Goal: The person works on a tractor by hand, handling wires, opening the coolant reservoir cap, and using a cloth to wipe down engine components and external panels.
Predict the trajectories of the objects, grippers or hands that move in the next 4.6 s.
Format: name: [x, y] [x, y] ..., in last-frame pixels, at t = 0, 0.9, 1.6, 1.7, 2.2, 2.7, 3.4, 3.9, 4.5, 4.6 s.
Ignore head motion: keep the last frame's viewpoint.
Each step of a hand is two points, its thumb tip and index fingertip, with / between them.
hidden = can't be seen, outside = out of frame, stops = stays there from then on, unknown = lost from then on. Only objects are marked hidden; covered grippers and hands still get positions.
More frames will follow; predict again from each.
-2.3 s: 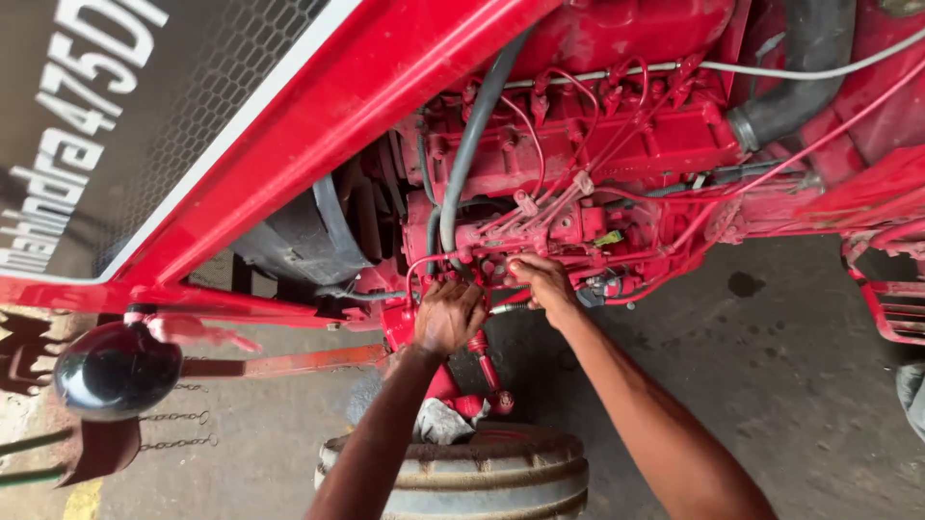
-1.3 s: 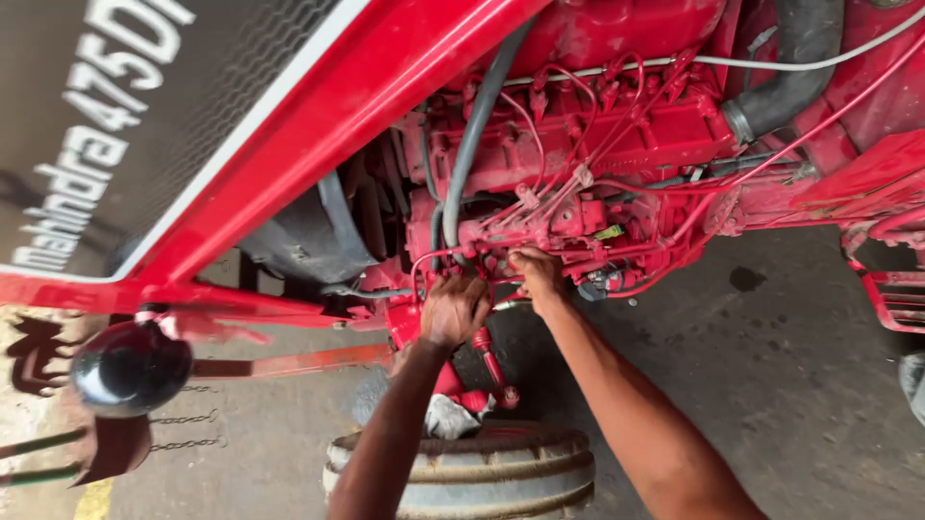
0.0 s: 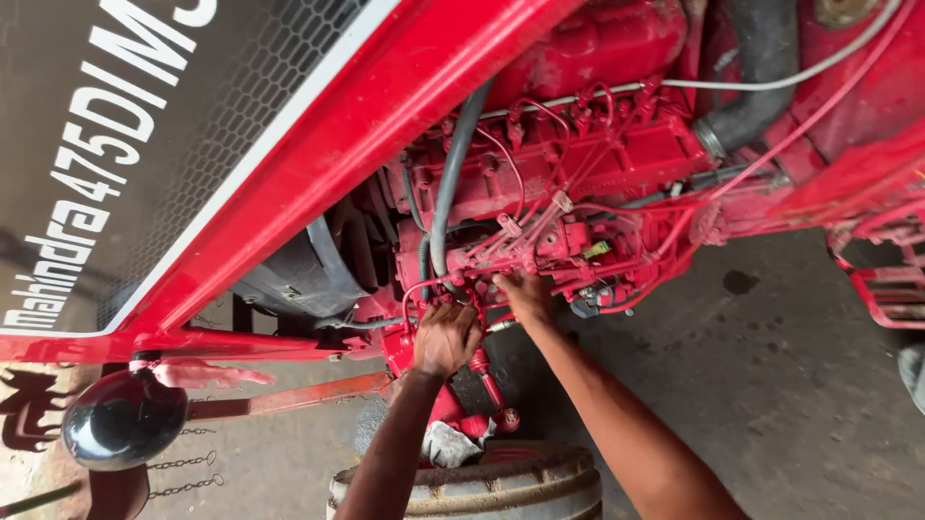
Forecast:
left hand: [473, 322]/[469, 321] [475, 326]/[471, 320] [479, 332]/[475, 323] [480, 331]/[475, 320] [474, 330]/[469, 320] [475, 330]/[470, 321] [340, 427]/[335, 392] [156, 442]/[141, 416] outside outside
right hand: [497, 270]/[505, 269] [491, 281]/[516, 288] [492, 287]/[520, 297] [492, 279]/[517, 283] [488, 285]/[512, 290] [493, 279]/[519, 286] [328, 445]/[331, 417] [181, 460]/[182, 425] outside/[530, 516] outside

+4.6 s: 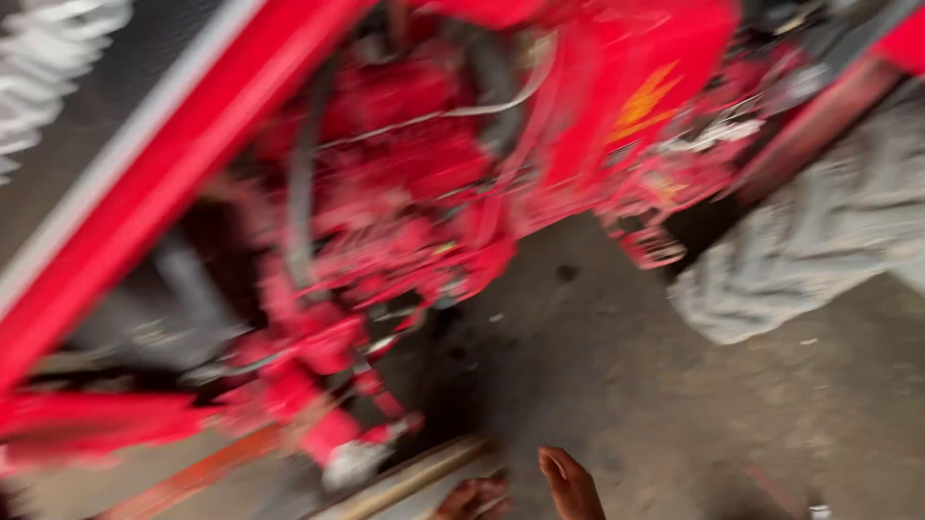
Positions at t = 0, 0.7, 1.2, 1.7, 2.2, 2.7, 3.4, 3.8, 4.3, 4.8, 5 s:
clear plastic bag with greenish contents: hidden hidden hidden hidden [665, 149] [714, 130] [713, 128] [715, 127] [720, 134] [720, 120] [714, 128]
left hand: [471, 467]/[493, 474] [708, 337]/[715, 347] [693, 176]/[694, 185] [678, 136]/[679, 142] [680, 133]/[675, 141] [715, 104]/[709, 116] [704, 106]/[700, 117] [704, 102]/[704, 110] [713, 116]/[696, 134] [707, 109]/[702, 112] [708, 118]/[704, 118]
right hand: [539, 446]/[535, 438] [747, 415]/[732, 409] [746, 242]/[734, 245] [675, 163]/[681, 154] [676, 140]/[673, 145] [714, 133]/[705, 137] [721, 120]/[713, 123] [721, 123]/[707, 129] [726, 128]/[709, 113] [722, 112]/[717, 109] [720, 111]/[718, 108]

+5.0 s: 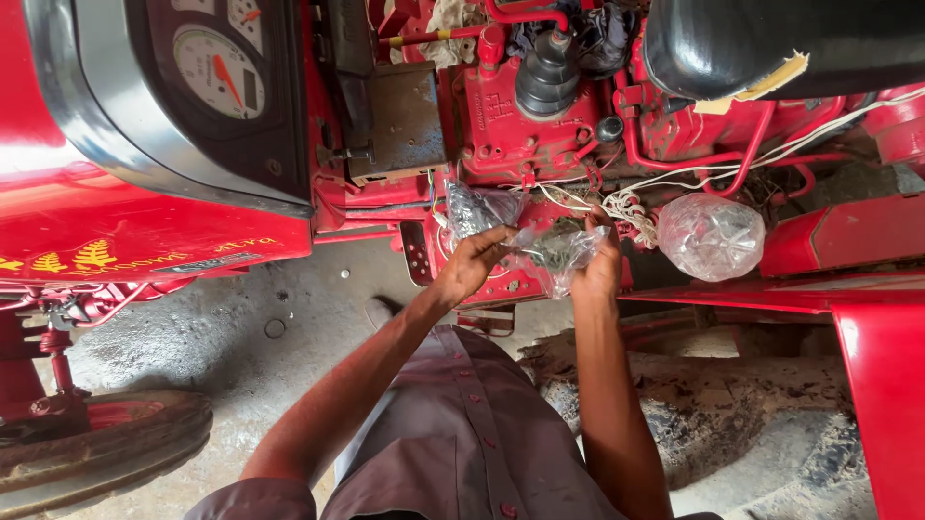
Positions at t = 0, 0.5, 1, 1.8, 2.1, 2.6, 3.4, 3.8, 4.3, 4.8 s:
clear plastic bag with silvery contents: [480, 211] [485, 211] [496, 234] [518, 251] [536, 243] [500, 239] stops
grey cloth rag: hidden hidden [532, 219] [528, 218] [476, 198] [525, 228] [506, 240] [417, 274] [255, 406] outside
left hand: [509, 247]/[521, 235] [471, 254]/[479, 245] [471, 192]/[482, 200] [514, 225]/[501, 231] [455, 183]/[457, 188] [436, 195]/[453, 185] [440, 198]/[448, 195] [336, 320]/[366, 347] outside outside
right hand: [592, 222]/[598, 212] [565, 233]/[573, 226] [556, 229]/[535, 212] [557, 207]/[549, 208] [558, 211]/[578, 198] [560, 190]/[549, 196] [531, 202]/[520, 201] [402, 229]/[401, 231] [218, 381]/[220, 380] outside

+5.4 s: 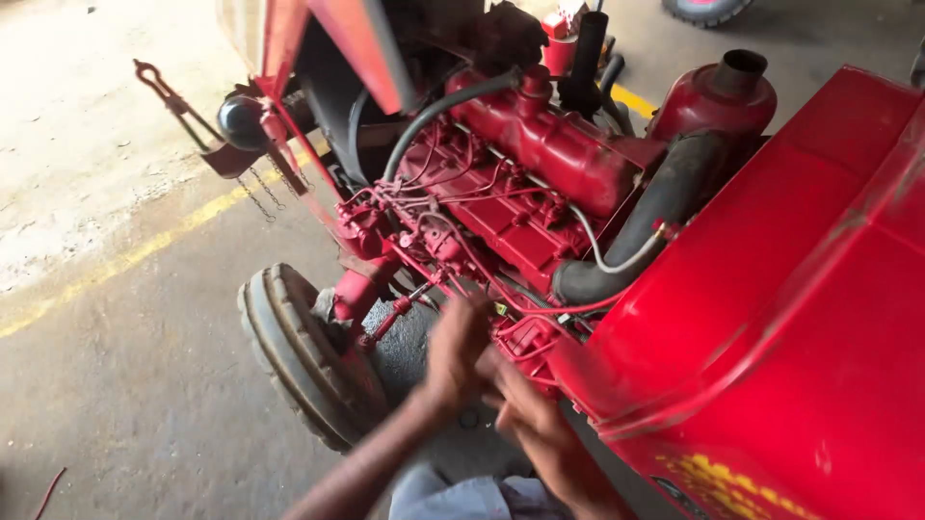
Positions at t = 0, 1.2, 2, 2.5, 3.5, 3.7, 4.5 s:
left hand: [514, 334]/[507, 315] [373, 10]/[379, 16] outside/[373, 3] stops
right hand: [501, 368]/[495, 343] [539, 74]/[535, 71] outside outside outside outside/[359, 2] outside

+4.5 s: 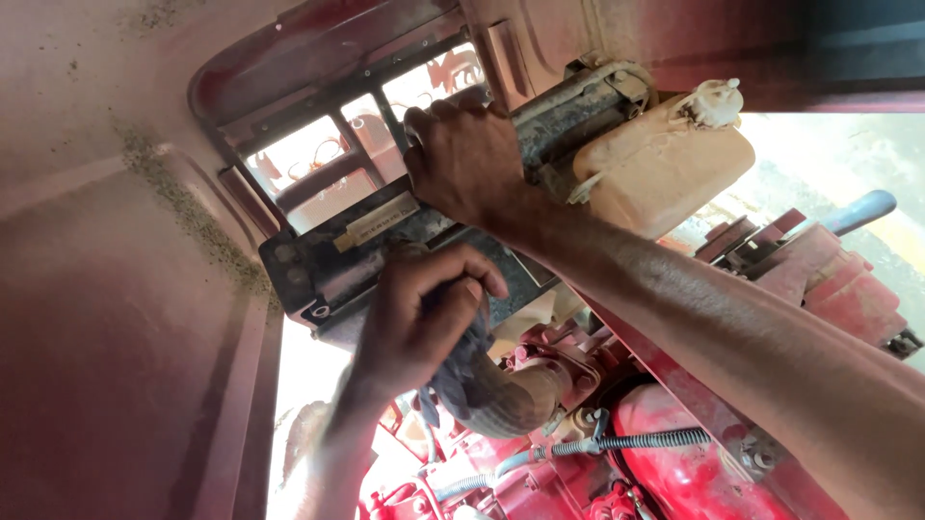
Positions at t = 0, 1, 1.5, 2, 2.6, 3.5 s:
grey cloth rag: [458, 368] [448, 362] [447, 365] [447, 357] [447, 355] [458, 333]
metal radiator cap with chain: [438, 144] [432, 145] [435, 139] [445, 123] [479, 86] [600, 100]
left hand: [473, 288]/[494, 293] [475, 266]/[490, 276] [471, 267]/[486, 275] [467, 269]/[485, 281] [468, 268]/[484, 278] [452, 260]/[472, 268]
right hand: [414, 141]/[420, 132] [401, 175]/[403, 151] [402, 142]/[419, 114] [431, 169]/[454, 143] [476, 71]/[455, 36] [469, 373]/[490, 374]

